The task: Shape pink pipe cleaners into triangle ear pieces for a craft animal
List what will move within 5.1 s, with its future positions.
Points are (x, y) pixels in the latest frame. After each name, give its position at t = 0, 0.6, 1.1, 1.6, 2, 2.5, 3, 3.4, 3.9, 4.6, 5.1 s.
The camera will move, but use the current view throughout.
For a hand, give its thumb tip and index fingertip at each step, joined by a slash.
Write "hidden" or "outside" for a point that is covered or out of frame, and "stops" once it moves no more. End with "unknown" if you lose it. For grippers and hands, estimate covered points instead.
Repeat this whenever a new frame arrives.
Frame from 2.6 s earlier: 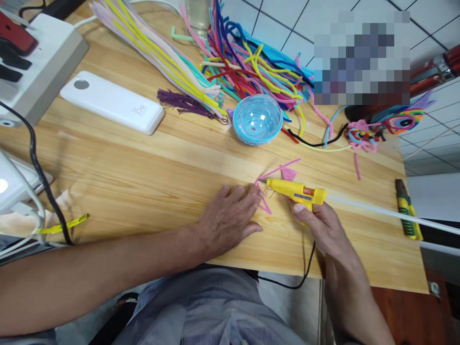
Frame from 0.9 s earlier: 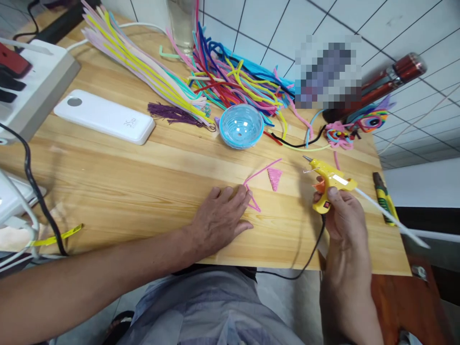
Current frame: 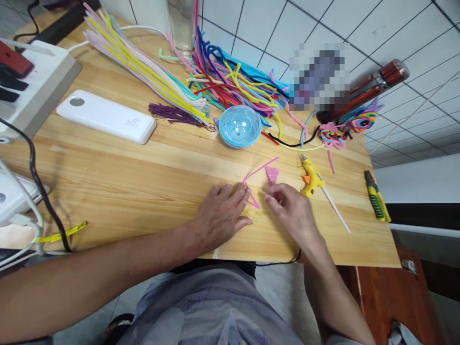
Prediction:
right hand: (268, 196)/(269, 195) (256, 192)/(254, 193) (257, 190)/(252, 188) (258, 189)/(253, 188) (257, 188)/(250, 185) stops

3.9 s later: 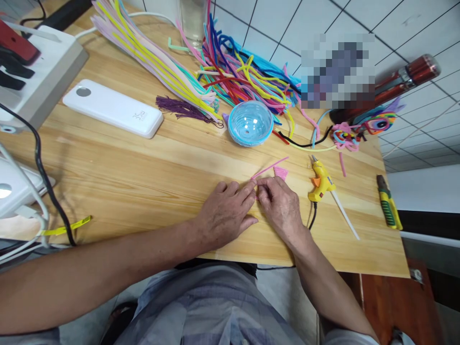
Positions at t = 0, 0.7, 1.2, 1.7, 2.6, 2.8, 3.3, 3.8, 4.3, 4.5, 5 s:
bent pink pipe cleaner: (254, 176) (255, 177) (255, 177) (253, 178) (256, 177) (263, 176) (287, 170) (284, 171) stops
left hand: (255, 217)/(253, 193) (255, 217)/(253, 193) (255, 216)/(253, 193) (255, 216)/(252, 192) (242, 179)/(243, 174) (241, 176)/(242, 179) (248, 197)/(250, 182) (252, 203)/(252, 186) (252, 203)/(249, 186) (252, 200)/(246, 192) (253, 200)/(247, 189)
right hand: (263, 188)/(254, 185) (262, 187)/(254, 186) (262, 188)/(255, 186) (261, 187)/(258, 186) (271, 188)/(269, 191) (280, 187)/(280, 192) (306, 184)/(302, 188) (301, 184)/(297, 189) stops

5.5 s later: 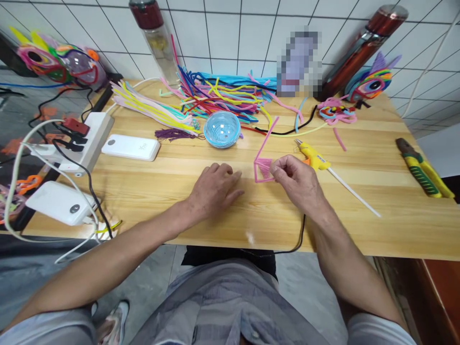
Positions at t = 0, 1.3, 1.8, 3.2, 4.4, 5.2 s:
left hand: (240, 189)/(239, 176) (240, 191)/(236, 186) (235, 192)/(236, 181) (230, 190)/(229, 181) (227, 182)/(224, 188) (229, 181)/(227, 185)

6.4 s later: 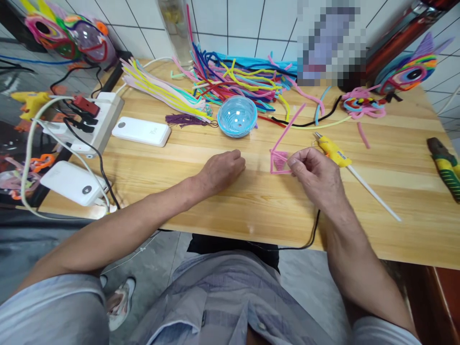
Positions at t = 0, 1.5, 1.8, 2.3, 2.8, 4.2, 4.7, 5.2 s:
left hand: (241, 165)/(237, 171) (238, 171)/(236, 176) (237, 169)/(237, 173) (238, 172)/(237, 177) (242, 175)/(241, 178) (238, 171)/(239, 175) stops

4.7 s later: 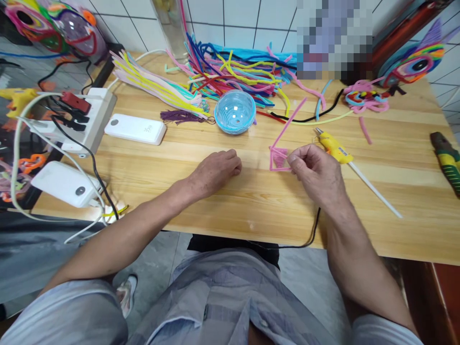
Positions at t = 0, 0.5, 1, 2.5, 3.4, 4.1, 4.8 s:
bent pink pipe cleaner: (272, 148) (272, 148) (272, 148) (273, 148) (262, 147) (259, 149) (257, 149)
left hand: (234, 169)/(235, 174) (236, 169)/(238, 173) (234, 169)/(234, 173) (244, 172)/(243, 176) (262, 148)/(255, 155) (256, 155)/(252, 157) (253, 155)/(251, 159)
right hand: (285, 154)/(291, 164) (287, 157)/(291, 163) (287, 155)/(291, 163) (287, 156)/(291, 163) (279, 158)/(282, 164) (262, 157)/(266, 151) (259, 157)/(261, 151)

